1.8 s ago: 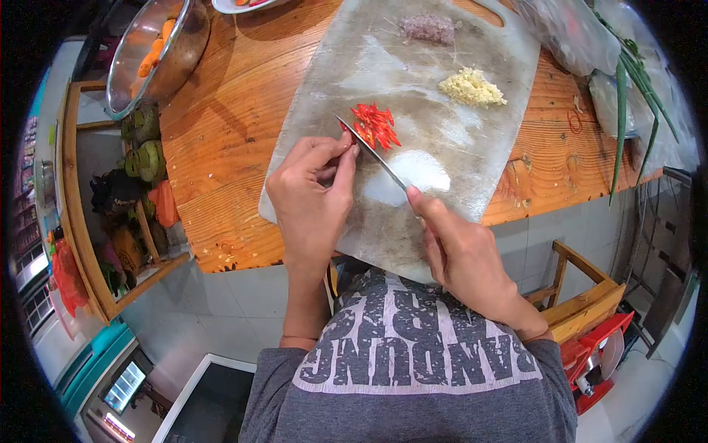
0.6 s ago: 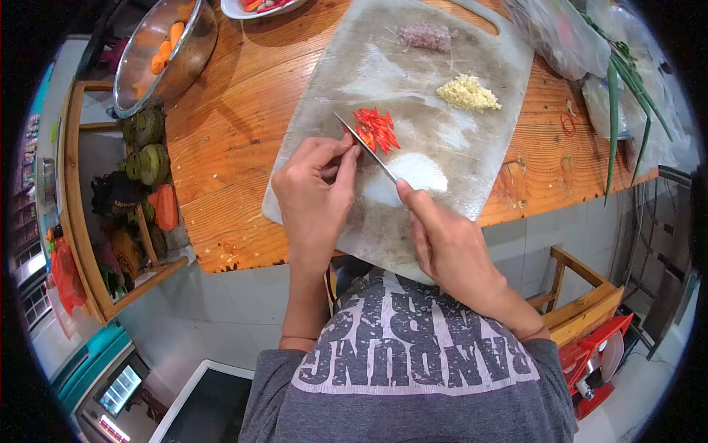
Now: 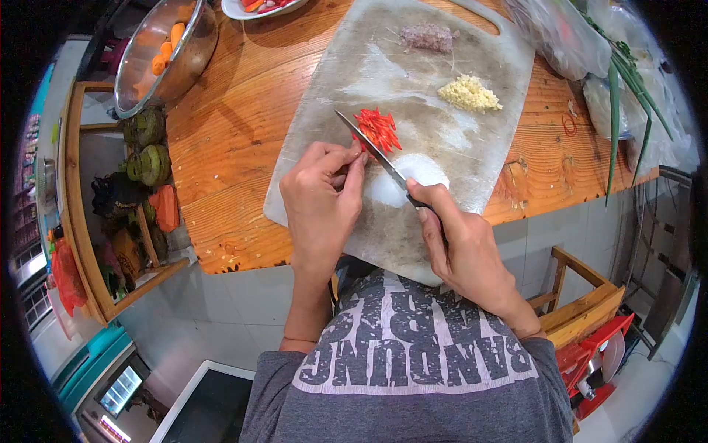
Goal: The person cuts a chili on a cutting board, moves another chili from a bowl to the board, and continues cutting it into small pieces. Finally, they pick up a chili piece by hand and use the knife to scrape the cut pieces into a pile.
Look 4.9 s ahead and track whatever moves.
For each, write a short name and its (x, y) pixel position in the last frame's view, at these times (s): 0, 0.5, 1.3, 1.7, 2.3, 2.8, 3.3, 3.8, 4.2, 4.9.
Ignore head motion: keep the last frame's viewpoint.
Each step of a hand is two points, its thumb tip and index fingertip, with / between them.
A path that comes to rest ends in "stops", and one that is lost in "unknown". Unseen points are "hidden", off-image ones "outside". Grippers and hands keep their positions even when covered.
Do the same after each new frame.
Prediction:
black-handled kitchen knife: (396, 175) (398, 185) (399, 170) (392, 167) (394, 174) (397, 174) (372, 151) (405, 182) (401, 178) (375, 158)
red chili: (360, 145) (341, 147) (364, 143) (366, 145) (358, 139) (363, 147) stops
left hand: (360, 158)/(358, 147) (342, 159)/(337, 148) (364, 156)/(363, 148) (364, 156)/(363, 148) (359, 150)/(356, 143) (361, 161)/(357, 146) stops
right hand: (422, 216)/(411, 186) (431, 226)/(420, 194) (428, 216)/(417, 180) (422, 218)/(408, 177) (421, 228)/(409, 184) (424, 214)/(416, 180) (406, 210)/(391, 167) (432, 229)/(421, 191) (431, 222)/(420, 188) (405, 215)/(389, 171)

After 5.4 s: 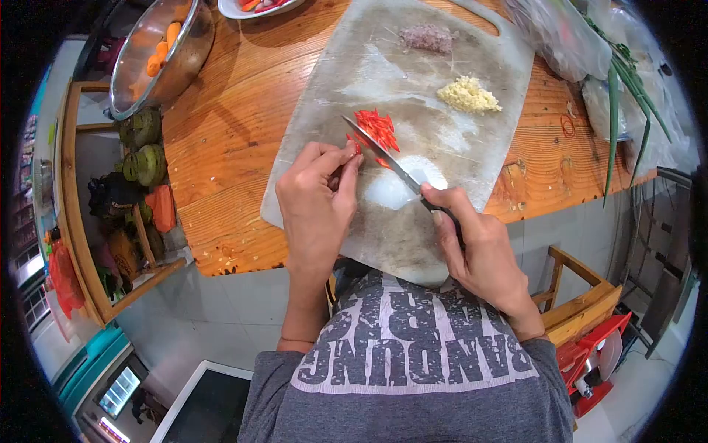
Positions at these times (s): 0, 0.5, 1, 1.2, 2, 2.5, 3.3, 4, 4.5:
black-handled kitchen knife: (406, 178) (387, 168) (386, 172) (404, 185) (385, 168) (405, 189) (366, 157) (399, 183) (371, 161)
right hand: (437, 220)/(427, 190) (418, 215)/(404, 177) (416, 225)/(404, 184) (435, 233)/(424, 198) (418, 218)/(401, 184) (438, 238)/(425, 199) (402, 218)/(382, 177) (430, 227)/(420, 196) (404, 217)/(390, 176)

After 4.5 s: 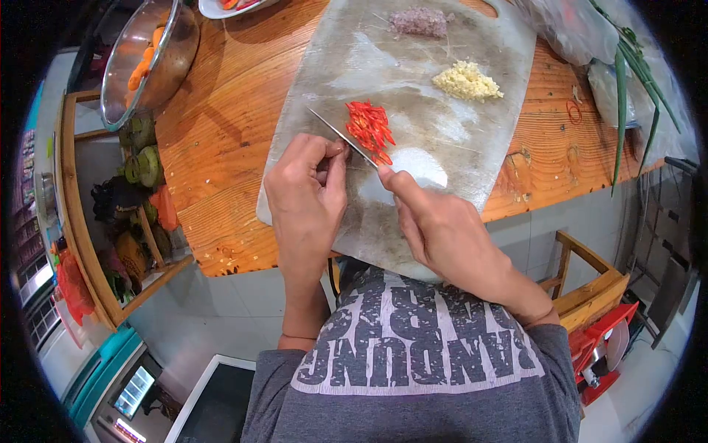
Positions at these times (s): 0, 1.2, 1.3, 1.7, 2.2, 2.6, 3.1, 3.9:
black-handled kitchen knife: (365, 156) (381, 176) (400, 189) (405, 191) (385, 178) (417, 197) (429, 187) (405, 153)
left hand: (343, 152)/(336, 148) (343, 150)/(337, 149) (342, 149)/(336, 149) (343, 150)/(337, 151) (340, 150)/(335, 147) (346, 145)/(341, 143) (329, 145)/(336, 135) outside
right hand: (401, 213)/(385, 172) (416, 226)/(401, 188) (434, 237)/(420, 200) (442, 231)/(431, 201) (416, 220)/(405, 185) (460, 239)/(448, 209) (481, 213)/(465, 194) (458, 188)/(450, 159)

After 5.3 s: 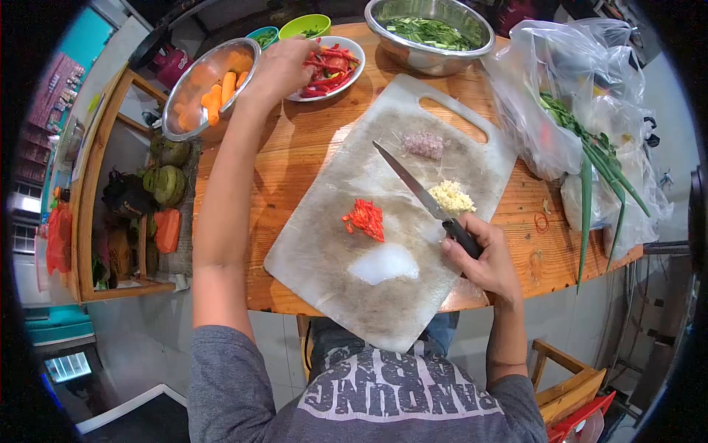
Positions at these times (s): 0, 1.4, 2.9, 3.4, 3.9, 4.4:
left hand: (303, 67)/(315, 54) (326, 65)/(325, 53) (304, 43)/(304, 35) (322, 57)/(334, 50) (319, 52)/(331, 47) (327, 42)/(326, 34)

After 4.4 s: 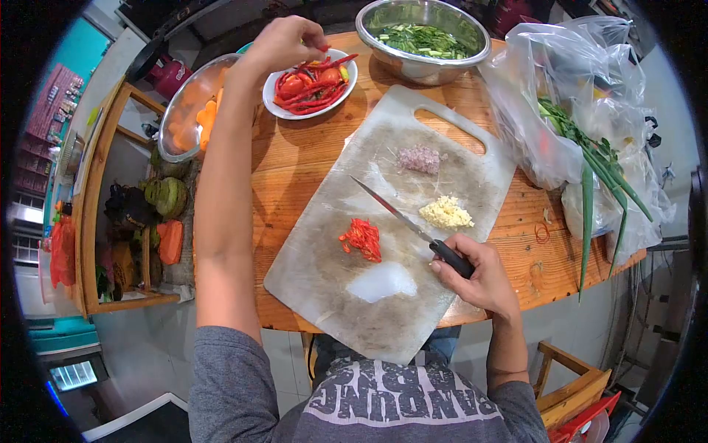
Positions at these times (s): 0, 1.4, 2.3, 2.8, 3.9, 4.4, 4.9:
black-handled kitchen knife: (416, 229) (416, 229) (414, 229) (423, 220) (368, 282) (377, 283) (374, 277)
small red chili: (323, 49) hidden (303, 35) (244, 116) (326, 263) (318, 264) (337, 250)
left hand: (318, 56)/(317, 48) (319, 70)/(314, 70) (302, 47)/(303, 39) (265, 106)/(246, 111) (319, 273)/(312, 265) (310, 280)/(308, 271) (335, 271)/(335, 257)
right hand: (433, 268)/(442, 262) (433, 268)/(442, 262) (432, 267)/(441, 262) (438, 255)/(442, 232) (385, 315)/(385, 287) (397, 313)/(389, 286) (401, 316)/(384, 282)

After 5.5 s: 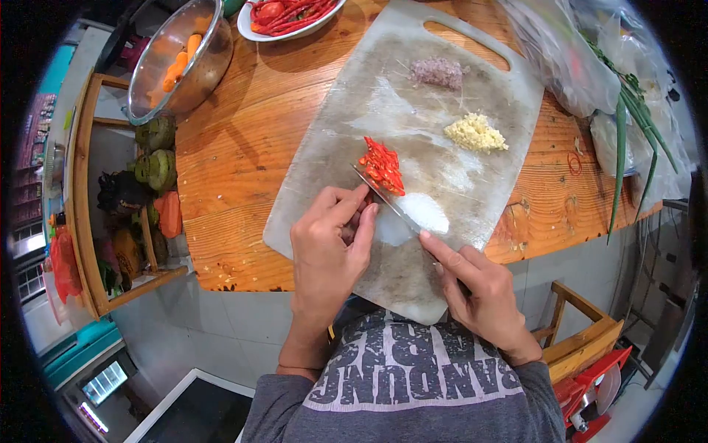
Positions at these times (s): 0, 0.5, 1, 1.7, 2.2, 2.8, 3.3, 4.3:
black-handled kitchen knife: (409, 221) (404, 224) (404, 212) (400, 201) (373, 191) (391, 197) (365, 178) (375, 189)
small red chili: (366, 188) (365, 189) (363, 178) (367, 174) (366, 187) (362, 171) (363, 183) (357, 173)
left hand: (371, 207)/(368, 184) (372, 211)/(372, 192) (370, 200)/(369, 182) (373, 201)/(372, 184) (374, 202)/(373, 186) (370, 192)/(367, 180) (366, 192)/(362, 182) (363, 197)/(363, 183)
right hand: (439, 274)/(425, 232) (435, 283)/(415, 236) (434, 267)/(417, 219) (432, 262)/(413, 212) (410, 255)/(384, 202) (421, 254)/(405, 205) (406, 239)/(378, 190) (407, 257)/(386, 202)

